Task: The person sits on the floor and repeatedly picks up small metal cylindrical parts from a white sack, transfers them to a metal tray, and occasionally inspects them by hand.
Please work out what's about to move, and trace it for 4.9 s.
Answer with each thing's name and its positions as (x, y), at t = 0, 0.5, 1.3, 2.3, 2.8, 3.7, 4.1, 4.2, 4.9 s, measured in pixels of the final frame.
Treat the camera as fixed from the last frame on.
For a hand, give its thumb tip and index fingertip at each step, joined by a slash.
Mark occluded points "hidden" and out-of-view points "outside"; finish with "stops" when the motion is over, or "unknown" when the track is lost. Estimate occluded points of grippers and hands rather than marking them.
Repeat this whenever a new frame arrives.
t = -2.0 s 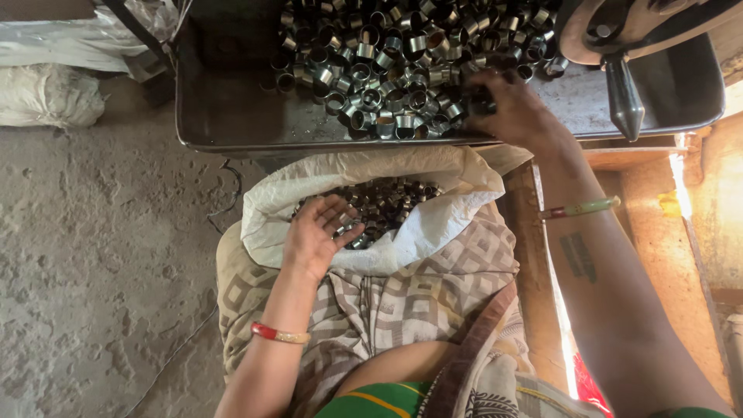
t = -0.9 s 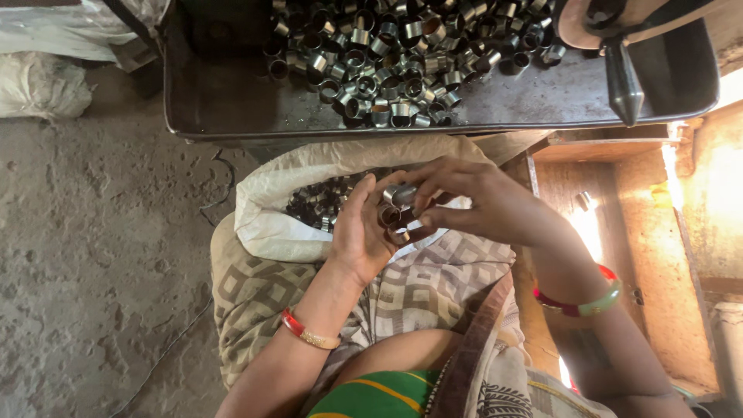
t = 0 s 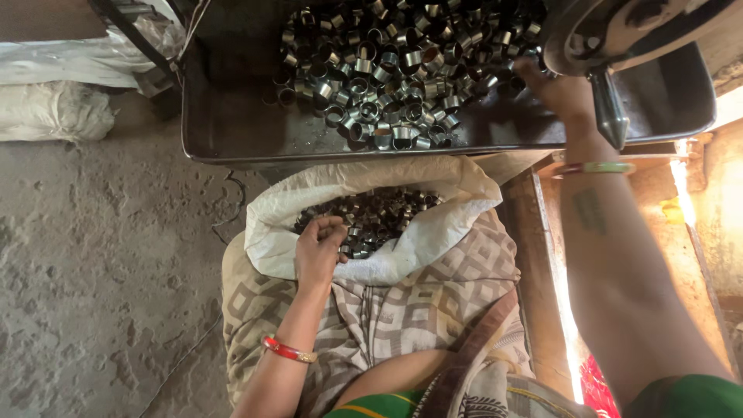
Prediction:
handful of shiny metal rings: hidden (465, 88) (408, 204) (390, 216) (390, 233) (381, 223) (379, 233) (378, 234) (387, 235)
handful of shiny metal rings: hidden hidden hidden hidden hidden (456, 124) (448, 116) (446, 114) (422, 200)
left hand: (342, 227)/(341, 219) (352, 231)/(354, 214) (391, 219)/(412, 186) (363, 230)/(378, 193) (374, 224)/(392, 207) (375, 225)/(376, 199) (357, 217)/(375, 203) (357, 217)/(375, 207) (370, 208)/(394, 196)
right hand: (516, 67)/(560, 38) (449, 87)/(474, 70) (435, 177)/(426, 167) (467, 207)/(452, 188) (406, 241)/(402, 214) (420, 225)/(417, 221) (421, 130)/(471, 72) (418, 135)/(458, 81) (416, 210)/(415, 182)

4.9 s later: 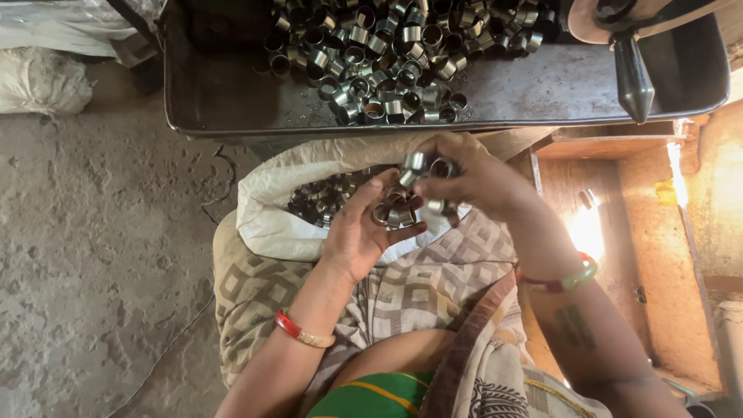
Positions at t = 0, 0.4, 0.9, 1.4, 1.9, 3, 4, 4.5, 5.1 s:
handful of shiny metal rings: (430, 176) (429, 189) (440, 184) (399, 180) hidden hidden hidden hidden hidden
handful of shiny metal rings: hidden hidden hidden (351, 100) (352, 82) (316, 73) (392, 185) (350, 168) (340, 195)
handful of shiny metal rings: hidden hidden hidden hidden hidden (507, 70) (409, 204) (412, 210) (391, 198)
left hand: (376, 183)/(400, 173) (395, 196)/(407, 187) (371, 201)/(367, 189) (358, 171)/(361, 158) (406, 117)/(364, 68) (288, 69)/(297, 38) (389, 192)/(409, 156) (362, 182)/(372, 147) (340, 199)/(347, 161)
right hand: (423, 187)/(422, 159) (419, 196)/(416, 177) (465, 157)/(436, 168) (412, 188)/(398, 171) (397, 184)/(418, 155) (524, 50)/(523, 50) (427, 174)/(405, 182) (439, 168)/(396, 179) (398, 183)/(388, 168)

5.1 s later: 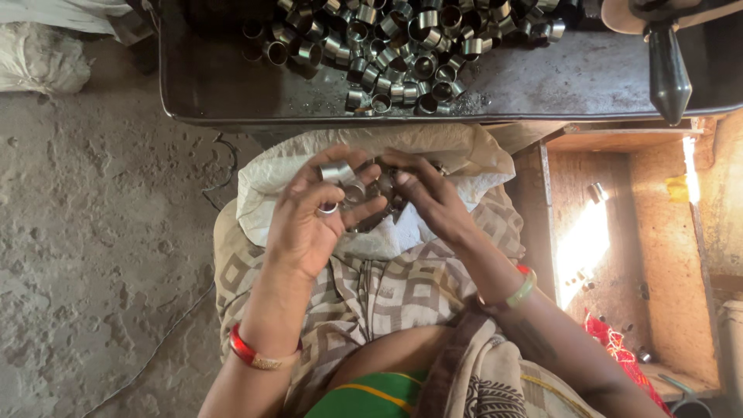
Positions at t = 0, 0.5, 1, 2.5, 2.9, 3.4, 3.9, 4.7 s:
handful of shiny metal rings: (340, 186) (368, 200) (356, 208) hidden hidden hidden hidden hidden
left hand: (340, 190)/(347, 150) (348, 176)/(373, 169) (358, 197)/(342, 170) (296, 59)/(284, 35) (295, 62)/(293, 53) (290, 58)/(291, 51) (293, 55)/(292, 54) (285, 57)/(286, 57)
right hand: (401, 174)/(390, 157) (414, 182)/(405, 129) (444, 100)/(476, 67) outside outside outside (524, 76)/(518, 56) (458, 65)/(463, 65)

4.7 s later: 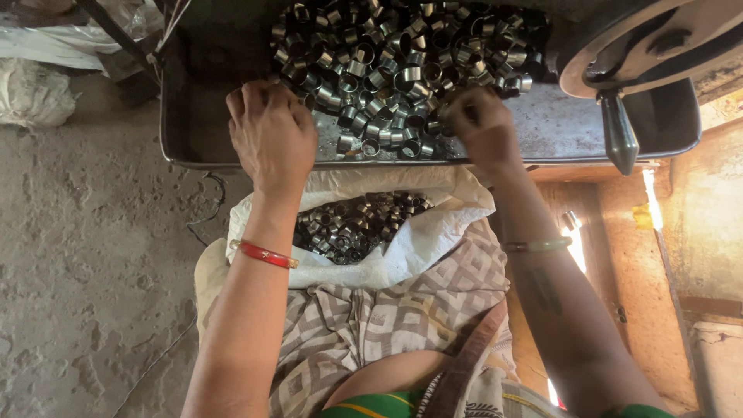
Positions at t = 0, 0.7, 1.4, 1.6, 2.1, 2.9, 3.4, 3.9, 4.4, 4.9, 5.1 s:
handful of shiny metal rings: hidden hidden hidden hidden hidden hidden (312, 87) (294, 79) (367, 191) (361, 227) hidden
left hand: (288, 104)/(289, 104) (292, 104)/(290, 104) (291, 103)/(292, 105) (295, 106)/(287, 93) (324, 120)/(285, 59) (319, 96)/(291, 60) (328, 114)/(307, 58) (297, 73)/(278, 44) (335, 183)/(363, 158) (358, 227)/(359, 215) (351, 219)/(352, 210)
right hand: (449, 112)/(454, 111) (440, 122)/(451, 109) (624, 230)/(620, 221) (616, 214)/(628, 202) (449, 121)/(492, 51) (478, 115)/(496, 83) (474, 99)/(512, 65) (494, 108)/(507, 89) (494, 96)/(512, 82) (512, 90)/(515, 82) (516, 82)/(521, 71)

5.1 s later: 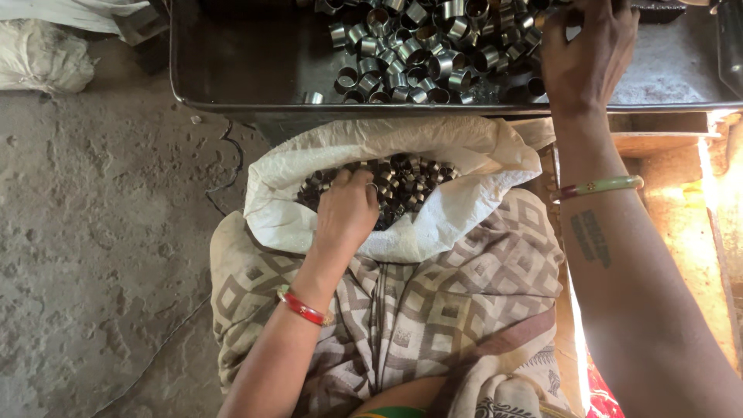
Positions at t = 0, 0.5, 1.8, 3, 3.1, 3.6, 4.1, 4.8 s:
handful of shiny metal rings: hidden (357, 69) (399, 148) (369, 211) hidden hidden hidden hidden
handful of shiny metal rings: (564, 28) (548, 32) (588, 36) (473, 199) (464, 205) (405, 197) hidden hidden
left hand: (369, 188)/(370, 179) (373, 95)/(340, 47) (387, 134)/(407, 114) (367, 214)/(347, 184) (349, 208)/(340, 192) (359, 206)/(363, 206) (385, 97)/(361, 70) (361, 51)/(353, 9)
right hand: (570, 24)/(578, 10) (528, 36)/(558, 17) outside (499, 167)/(456, 174) (498, 171)/(447, 174) (442, 184)/(416, 144) (520, 75)/(571, 27) (559, 39)/(556, 27)

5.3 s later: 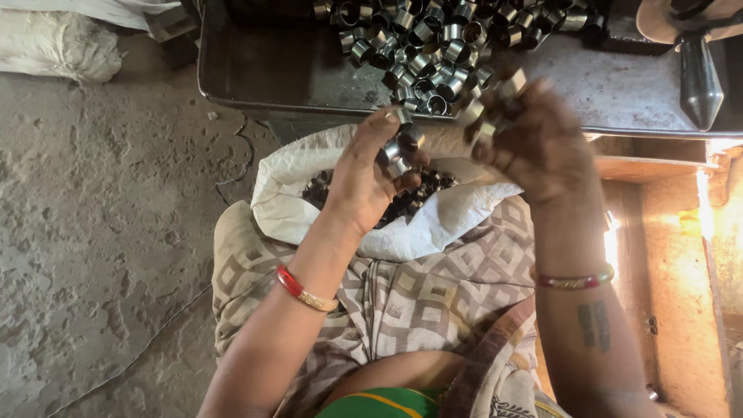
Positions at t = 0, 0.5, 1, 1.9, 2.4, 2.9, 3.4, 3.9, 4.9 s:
handful of shiny metal rings: (399, 145) (394, 162) hidden hidden hidden hidden hidden hidden hidden
handful of shiny metal rings: (492, 107) (447, 172) hidden hidden hidden hidden hidden hidden hidden
handful of shiny metal rings: hidden hidden hidden (375, 52) (378, 35) (388, 153) (371, 173) (380, 175) (399, 195)
handful of shiny metal rings: hidden hidden hidden (480, 66) (491, 60) (495, 65) (505, 71) (484, 122) (436, 170)
left hand: (393, 119)/(401, 112) (418, 174)/(408, 164) (410, 141)/(416, 133) (356, 63)/(370, 32) (376, 41)/(377, 15) (364, 138)/(398, 124) (370, 174)/(365, 173) (376, 177)/(376, 172) (373, 180)/(419, 169)
right hand: (525, 82)/(501, 96) (454, 162)/(451, 159) (527, 83)/(531, 84) (453, 83)/(496, 46) (479, 81)/(498, 50) (483, 80)/(500, 51) (508, 61)/(516, 36) (493, 109)/(477, 92) (451, 163)/(435, 156)

